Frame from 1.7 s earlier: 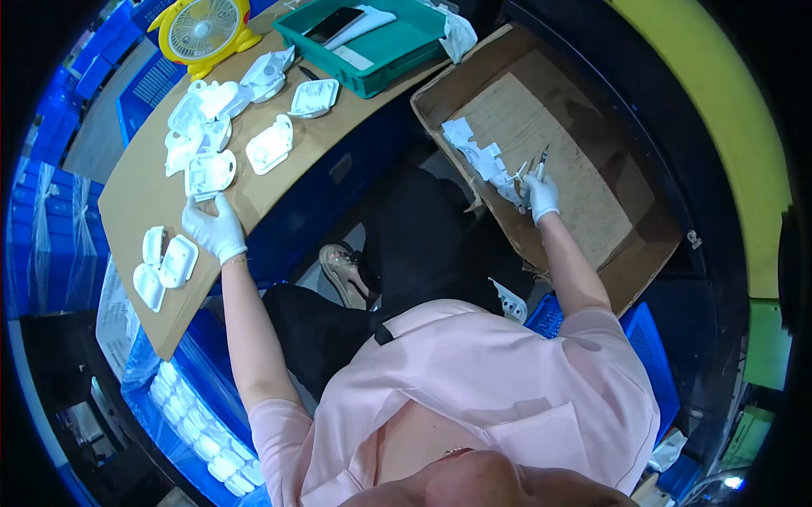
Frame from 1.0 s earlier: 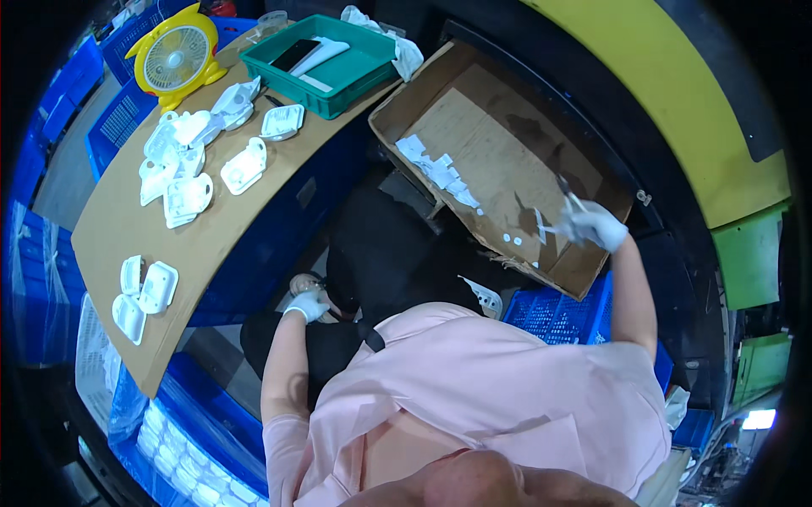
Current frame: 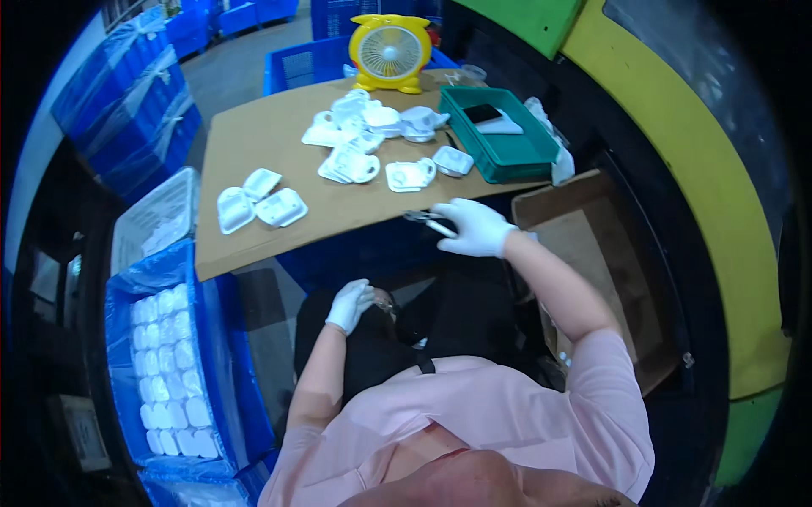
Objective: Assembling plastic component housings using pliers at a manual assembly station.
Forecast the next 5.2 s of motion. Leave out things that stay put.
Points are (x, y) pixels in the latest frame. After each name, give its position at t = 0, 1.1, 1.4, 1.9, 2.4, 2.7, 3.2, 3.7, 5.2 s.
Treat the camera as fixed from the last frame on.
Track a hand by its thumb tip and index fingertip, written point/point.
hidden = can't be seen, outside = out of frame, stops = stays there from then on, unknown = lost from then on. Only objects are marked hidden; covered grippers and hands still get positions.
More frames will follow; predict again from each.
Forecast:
grey-handled cutting pliers: (429, 221) (360, 193) stops
bunch of flat white plastic pieces: (544, 275) (544, 275) (544, 275) (537, 268) (529, 240) (526, 243) (525, 243) (531, 247) (487, 310)
left hand: (361, 284)/(367, 280) (315, 294)/(333, 287) stops
right hand: (447, 244)/(439, 213) (466, 212)/(474, 199) (550, 290)/(558, 299) (522, 276)/(544, 275) (522, 260)/(534, 233) (522, 261)/(522, 232) (522, 260)/(517, 239) (517, 239)/(511, 244) (491, 298)/(472, 309)

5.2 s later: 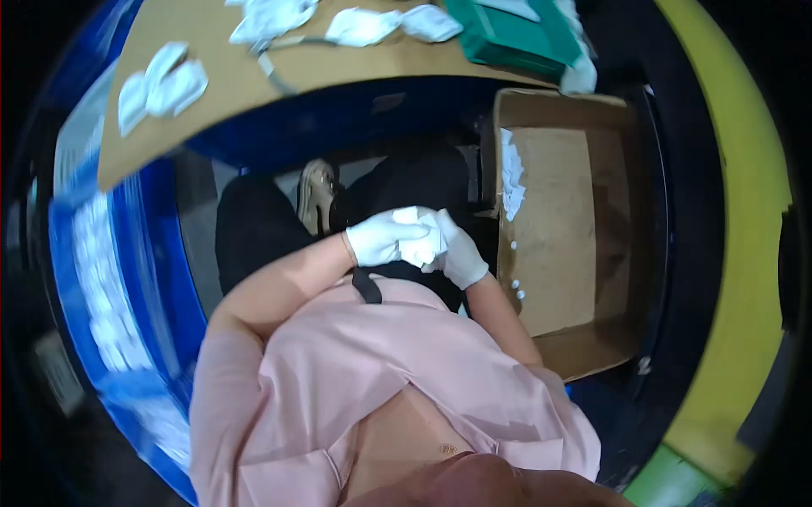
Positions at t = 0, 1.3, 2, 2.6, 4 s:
bunch of flat white plastic pieces: (420, 237) (413, 246) (402, 247) (398, 252) (410, 237)
left hand: (422, 226)/(439, 220) (427, 242)/(438, 228) (409, 237)/(431, 224) (405, 240)/(427, 225) (405, 225)/(420, 217)
right hand: (435, 213)/(410, 221) (445, 247)/(450, 224) (598, 339)/(597, 334) (599, 360)/(594, 358) (500, 158)/(510, 147)

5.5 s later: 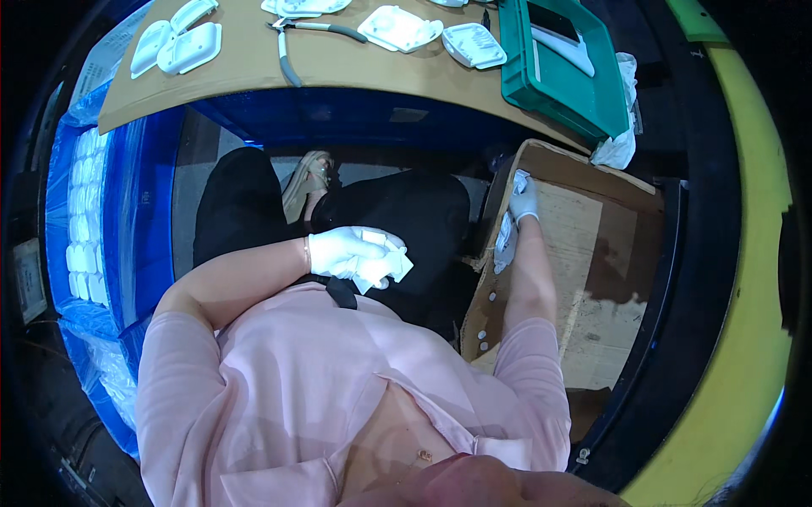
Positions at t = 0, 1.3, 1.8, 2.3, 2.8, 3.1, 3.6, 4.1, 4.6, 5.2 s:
bunch of flat white plastic pieces: (382, 266) (394, 254) (387, 282) (390, 305) (388, 301) (387, 301) (380, 302) (391, 302) stops
small handful of white plastic strips: (520, 184) (428, 266) hidden hidden hidden hidden hidden hidden hidden hidden
white plastic hinged housing: hidden (503, 271) (503, 271) (503, 271) (503, 271) (503, 271) (503, 271) (506, 251) (564, 229) (203, 59)
left hand: (384, 254)/(402, 249) (400, 231)/(422, 223) (369, 311)/(408, 278) (360, 319)/(405, 306) (364, 318)/(401, 308) (363, 316)/(387, 306) (357, 319)/(373, 306) (359, 318)/(382, 307) (364, 315)/(388, 311) (369, 309)/(388, 308)
right hand: (505, 189)/(519, 175) (421, 284)/(430, 247) (375, 306)/(390, 281) (469, 308)/(466, 292) (401, 320)/(401, 306) (495, 291)/(495, 285) (495, 299)/(495, 303) (513, 231)/(517, 223) (539, 228)/(550, 231) (234, 66)/(238, 53)

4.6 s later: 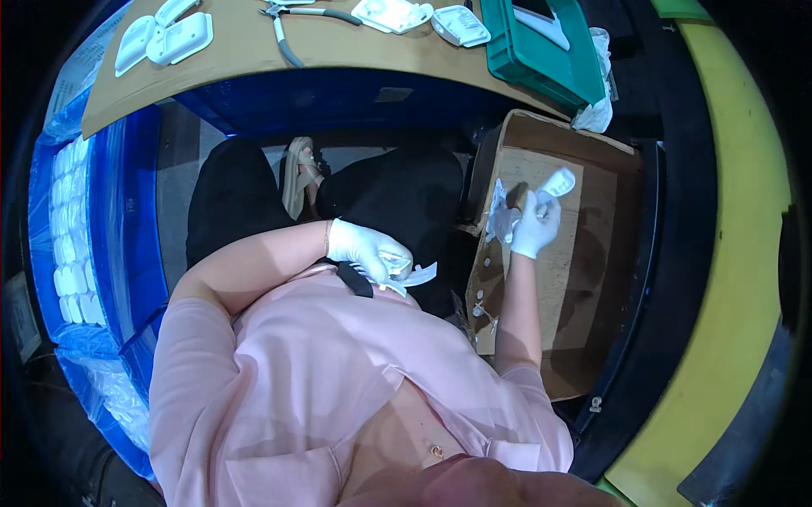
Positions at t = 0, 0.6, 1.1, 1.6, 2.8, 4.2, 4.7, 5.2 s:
handful of white plastic scraps: hidden hidden hidden (497, 199) (492, 194) (498, 222) (497, 215) (499, 222)
white plastic hinged housing: (556, 185) (194, 49) (213, 25) stops
left hand: (373, 288)/(396, 282) (377, 282)/(394, 279) (380, 275)/(391, 273) (385, 273)/(394, 275) stops
right hand: (526, 191)/(536, 193) (223, 56)/(225, 43) (478, 61)/(477, 49) (486, 197)/(510, 195) (503, 183)/(495, 169) (497, 203)/(496, 203) (497, 199)/(494, 205) (511, 191)/(495, 198)

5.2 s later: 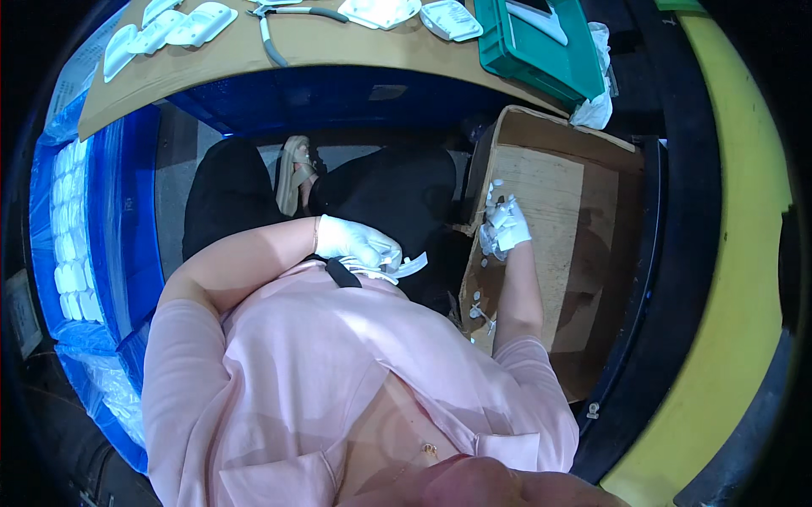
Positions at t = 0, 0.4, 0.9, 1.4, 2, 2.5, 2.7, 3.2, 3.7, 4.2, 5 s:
bunch of flat white plastic pieces: (393, 266) (392, 266) (369, 276) (367, 270) (366, 269) (370, 267) (373, 267) (375, 265) (373, 263) (374, 261) (376, 257)
handful of white plastic scraps: (497, 223) (504, 230) (395, 253) hidden hidden hidden hidden hidden hidden hidden hidden
small stack of white plastic tabs: hidden hidden (485, 240) (485, 240) (485, 240) (485, 240) (486, 239) (489, 238) (495, 252) (497, 227) (484, 165)
left hand: (377, 270)/(389, 274) (375, 273)/(386, 273) (374, 276)/(402, 257) (376, 258)/(405, 246) (371, 263)/(390, 260) (373, 263)/(390, 259) (365, 266)/(382, 260) (372, 264)/(384, 258) (373, 263)/(384, 258) (372, 262)/(384, 256) (374, 257)/(382, 250)
right hand: (510, 192)/(493, 198) (525, 203)/(502, 207) (404, 243)/(396, 234) (365, 263)/(377, 236) (364, 282)/(372, 232) (405, 263)/(404, 225) (484, 215)/(485, 201) (484, 227)/(485, 225) (505, 246)/(508, 241) (506, 225)/(511, 224) (480, 163)/(484, 170)

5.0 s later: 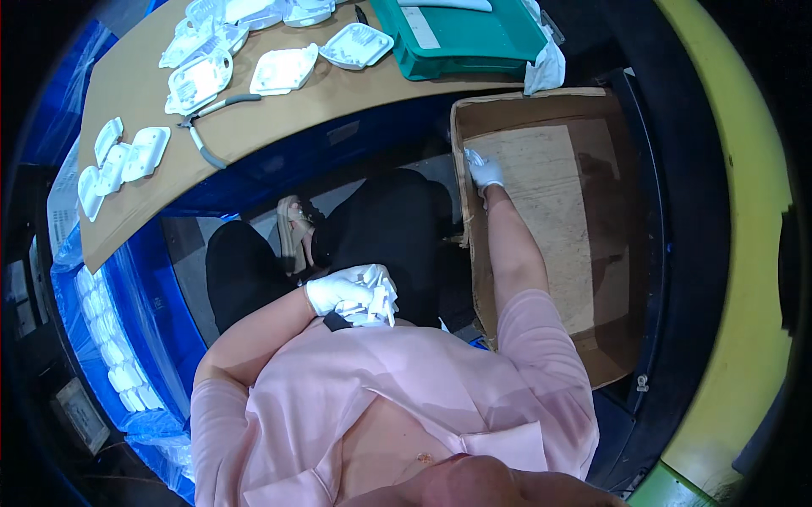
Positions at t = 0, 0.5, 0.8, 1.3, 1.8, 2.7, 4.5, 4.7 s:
bunch of flat white plastic pieces: (376, 299) (365, 294) (361, 282) (327, 258) (151, 287) (68, 202) hidden hidden
small stack of white plastic tabs: (475, 160) (521, 178) (431, 286) (378, 282) (369, 264) (345, 241) hidden hidden
left hand: (375, 299)/(383, 288) (366, 288)/(383, 281) (357, 265)/(365, 267) (308, 237)/(326, 233) (121, 290)/(126, 281) (106, 244)/(100, 251) (229, 234)/(225, 228) (238, 238)/(232, 231)
right hand: (470, 159)/(477, 164) (518, 186)/(521, 176) (437, 296)/(431, 278) (383, 289)/(377, 268) (381, 268)/(375, 257) (349, 247)/(349, 234) (504, 256)/(508, 266) (505, 245)/(506, 257)

